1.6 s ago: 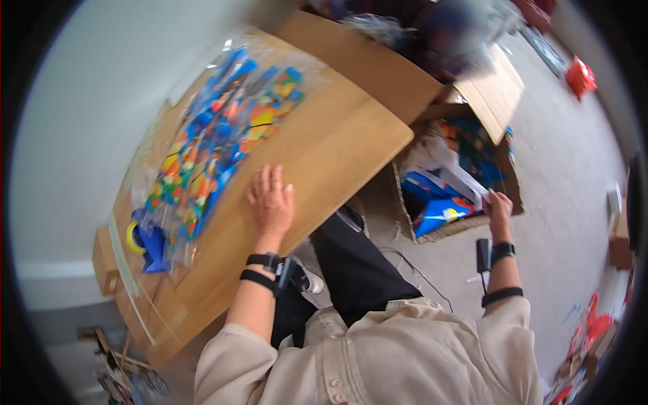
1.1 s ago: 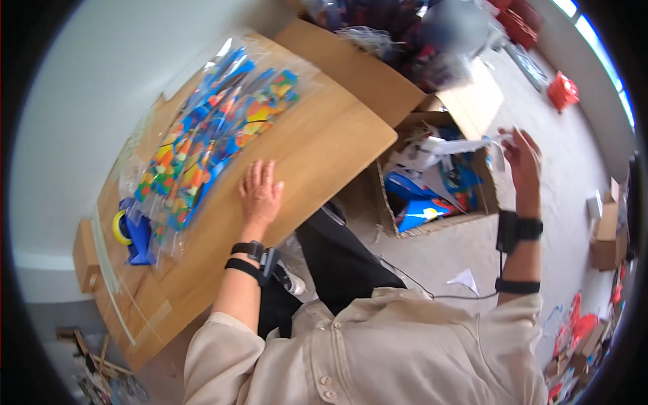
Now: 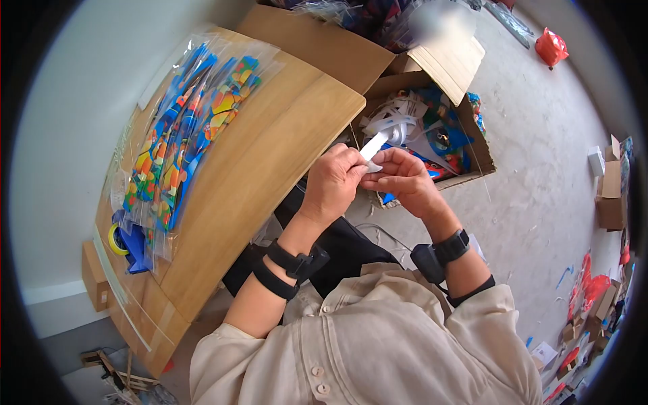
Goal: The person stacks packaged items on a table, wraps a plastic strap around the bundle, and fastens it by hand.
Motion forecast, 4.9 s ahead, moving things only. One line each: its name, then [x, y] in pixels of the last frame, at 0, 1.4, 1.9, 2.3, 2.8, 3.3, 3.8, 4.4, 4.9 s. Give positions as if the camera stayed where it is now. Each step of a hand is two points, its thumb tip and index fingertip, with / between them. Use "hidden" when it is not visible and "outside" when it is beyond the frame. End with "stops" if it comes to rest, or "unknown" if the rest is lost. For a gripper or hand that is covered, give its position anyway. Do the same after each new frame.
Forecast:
white strap strip: [375, 146] [381, 107] [365, 152] [292, 166] [231, 186] [217, 195] [211, 196] [220, 192] [210, 192]
left hand: [364, 167]/[365, 161] [348, 187]/[348, 191] [357, 167]/[365, 173] [253, 141]/[263, 142] [169, 177]/[176, 175] [143, 199]/[152, 195] [171, 177]/[186, 169] [180, 155]/[176, 150] [170, 180]/[151, 172]
right hand: [381, 181]/[375, 163] [386, 116]/[392, 117] [353, 211]/[355, 206] [385, 183]/[387, 189] [358, 174]/[362, 183] [332, 164]/[331, 155] [202, 198]/[205, 193] [206, 174]/[207, 177] [247, 221]/[230, 196]

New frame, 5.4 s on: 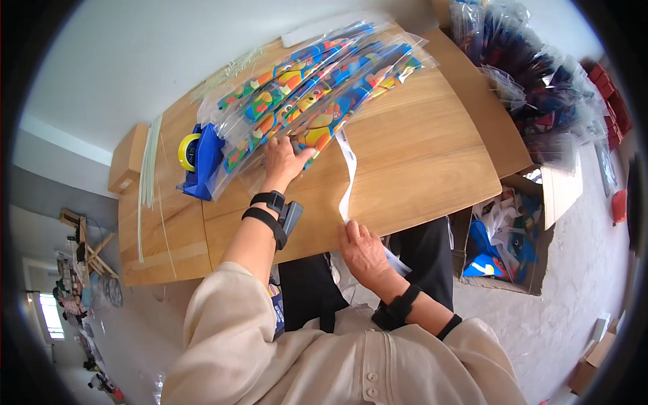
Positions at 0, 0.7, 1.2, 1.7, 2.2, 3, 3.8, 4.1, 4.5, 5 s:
white strap strip: [345, 208] [358, 217] [346, 157] stops
colorful kite in clear sleeve: [349, 106] [361, 168] [368, 197] [366, 192] [381, 195] [381, 195] [381, 195] hidden hidden hidden
colorful kite in clear sleeve: hidden [339, 109] [339, 109] [340, 99] [380, 164] [372, 177] [390, 174] [390, 174] [390, 174] hidden
colorful kite in clear sleeve: hidden hidden hidden hidden hidden hidden [373, 126] [377, 165] stops
colorful kite in clear sleeve: hidden hidden hidden hidden hidden hidden [329, 89] [329, 89] [325, 90] [374, 108]
left hand: [309, 153]/[290, 138] [278, 200]/[284, 183] [292, 228]/[286, 209] [311, 133]/[302, 119] [294, 198]/[303, 179] [310, 181]/[301, 159] [301, 162]/[305, 149] [313, 194]/[314, 174] [316, 123]/[309, 104] [323, 129]/[323, 129]
right hand: [348, 248]/[343, 221] [363, 267]/[360, 255] [346, 236]/[349, 201] [343, 235]/[347, 198] [344, 235]/[348, 200] [343, 227]/[347, 190] [344, 227]/[350, 187] [350, 233]/[352, 187] [349, 228]/[350, 179] [348, 228]/[351, 180]

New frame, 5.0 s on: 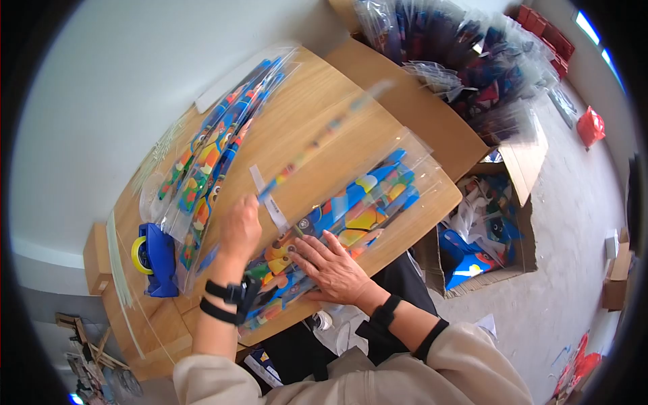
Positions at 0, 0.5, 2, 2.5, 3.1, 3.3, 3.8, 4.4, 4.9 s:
colorful kite in clear sleeve: [294, 165] [305, 222] [306, 219] hidden hidden hidden hidden hidden hidden
small bunch of sleeved kites: hidden [211, 151] [227, 129] [306, 200] [307, 194] [307, 196] [318, 217] [306, 212] [306, 212]
small bunch of sleeved kites: hidden hidden [238, 170] [238, 170] [238, 170] [238, 170] [238, 170] [229, 139] [234, 133]
left hand: [250, 206]/[251, 206] [279, 252]/[273, 239] [210, 164]/[207, 170] [245, 258]/[244, 246] [258, 241]/[259, 217] [259, 231]/[265, 217] [274, 253]/[278, 235] [213, 168]/[212, 162] [227, 154]/[225, 150]

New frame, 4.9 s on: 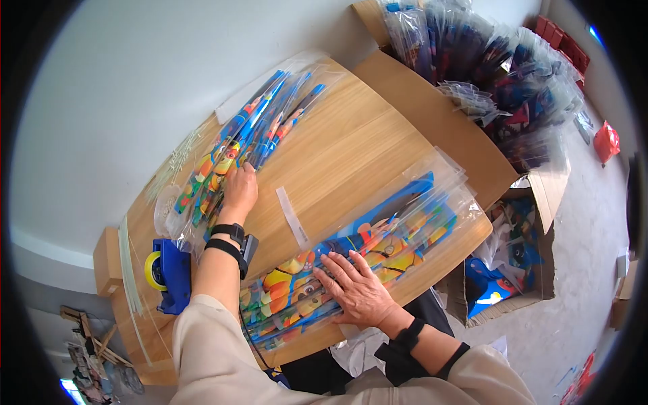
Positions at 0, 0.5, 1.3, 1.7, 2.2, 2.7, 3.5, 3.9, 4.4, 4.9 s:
small bunch of sleeved kites: [258, 150] [313, 222] [321, 217] [334, 238] [321, 246] hidden hidden hidden hidden hidden
small bunch of sleeved kites: [228, 142] [228, 142] [228, 142] [228, 142] [228, 142] [236, 133] [233, 135] [319, 188] [328, 205] [321, 207]
left hand: [250, 172]/[248, 167] [280, 252]/[281, 238] [288, 244]/[285, 230] [303, 262]/[307, 249] [265, 215]/[259, 189] [192, 179]/[194, 177] [203, 184]/[199, 190] [245, 239]/[245, 230] [282, 250]/[267, 213] [270, 237]/[272, 227]

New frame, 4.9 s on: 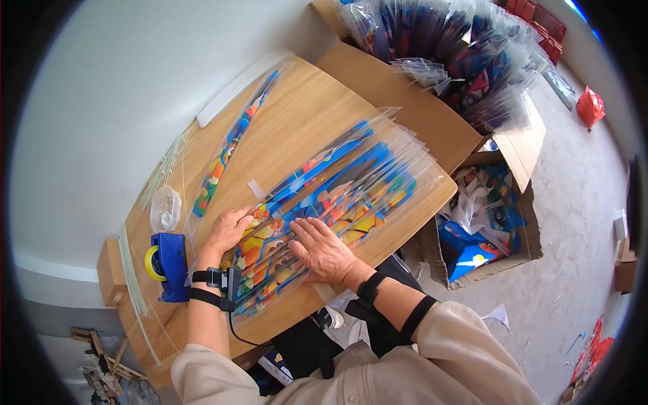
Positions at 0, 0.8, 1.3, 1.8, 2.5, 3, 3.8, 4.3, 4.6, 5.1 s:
small bunch of sleeved kites: [294, 186] [296, 194] [303, 202] [292, 220] hidden hidden hidden hidden hidden hidden
left hand: [249, 215]/[251, 208] [252, 234]/[245, 221] [258, 235]/[262, 231] [266, 251]/[268, 245] outside outside outside outside outside outside
right hand: [307, 278]/[294, 242] [304, 279]/[294, 241] [303, 279]/[286, 239] [297, 267]/[275, 230] [298, 246]/[281, 217] [295, 243]/[279, 215] stops

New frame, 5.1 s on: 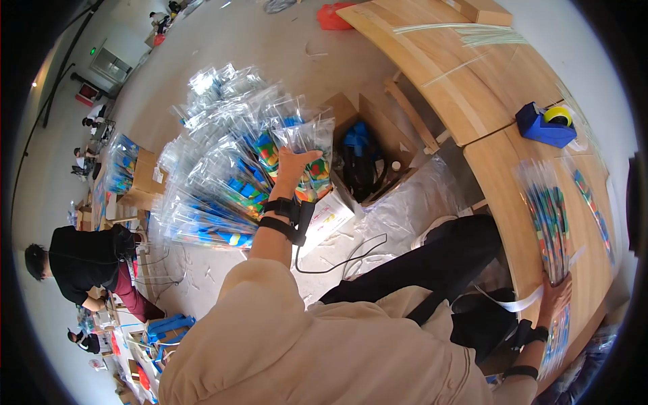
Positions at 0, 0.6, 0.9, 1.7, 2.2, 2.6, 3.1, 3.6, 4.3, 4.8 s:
large bundle of sleeved kites: [306, 162] [307, 170] [304, 159] [292, 169] [305, 162] [190, 139] hidden hidden hidden hidden
left hand: [321, 151]/[311, 140] [318, 166]/[304, 146] [312, 151]/[297, 129] [290, 157]/[281, 146] [309, 158]/[302, 145] [82, 84]/[93, 78] unknown

